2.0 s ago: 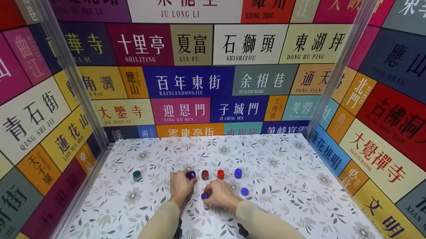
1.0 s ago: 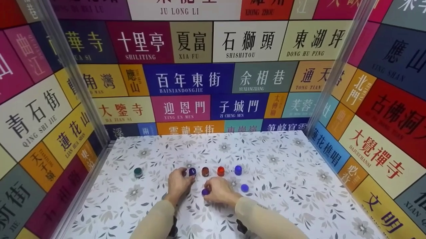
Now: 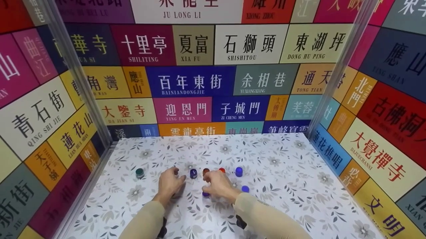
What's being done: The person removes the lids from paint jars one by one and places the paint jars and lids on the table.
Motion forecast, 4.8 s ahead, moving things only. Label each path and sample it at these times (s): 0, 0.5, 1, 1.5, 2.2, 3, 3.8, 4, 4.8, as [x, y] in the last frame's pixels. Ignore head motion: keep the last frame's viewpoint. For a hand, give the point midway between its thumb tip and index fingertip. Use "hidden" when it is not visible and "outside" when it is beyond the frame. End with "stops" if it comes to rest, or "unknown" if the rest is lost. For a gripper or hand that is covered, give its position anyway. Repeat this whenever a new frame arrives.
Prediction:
green paint jar: [140, 175] [140, 175] [140, 175] [140, 175] [139, 175] [139, 174] [138, 175] [139, 174] [149, 171]
green jar lid: [140, 171] [140, 171] [140, 171] [140, 171] [139, 172] [139, 171] [138, 172] [139, 170] [150, 168]
left hand: [186, 170] [174, 169] [162, 171] [152, 174] [144, 173] [145, 171] [145, 171] [146, 170] [157, 166]
right hand: [209, 181] [206, 181] [205, 181] [204, 182] [202, 184] [201, 184] [202, 184] [201, 183] [201, 176]

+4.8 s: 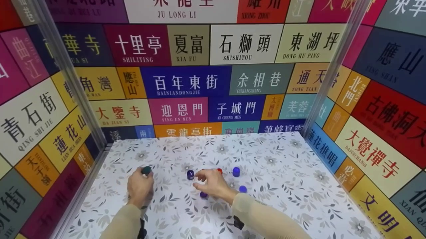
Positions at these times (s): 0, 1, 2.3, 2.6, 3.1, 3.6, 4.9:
green paint jar: [146, 173] [160, 172] [183, 173] [188, 174] [191, 175] [191, 175] [195, 176]
green jar lid: [146, 170] [161, 169] [185, 170] [190, 171] [194, 172] [195, 172] [198, 173]
left hand: [153, 168] [168, 167] [191, 168] [196, 169] [200, 170] [200, 171] [204, 173]
right hand: [199, 177] [196, 173] [196, 168] [195, 168] [198, 170] [198, 171] [202, 170]

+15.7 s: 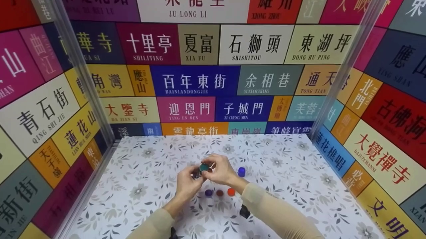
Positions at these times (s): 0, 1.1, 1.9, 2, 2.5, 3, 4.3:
green paint jar: [199, 172] [195, 169] [188, 168] [187, 167] [183, 168] [181, 169] [178, 174]
green jar lid: [204, 167] [206, 168] [201, 173] [201, 173] [200, 180] [199, 186] [196, 191]
left hand: [209, 168] [203, 166] [195, 164] [195, 164] [190, 164] [187, 167] [184, 171]
right hand: [207, 164] [209, 165] [204, 170] [204, 171] [203, 178] [202, 184] [199, 188]

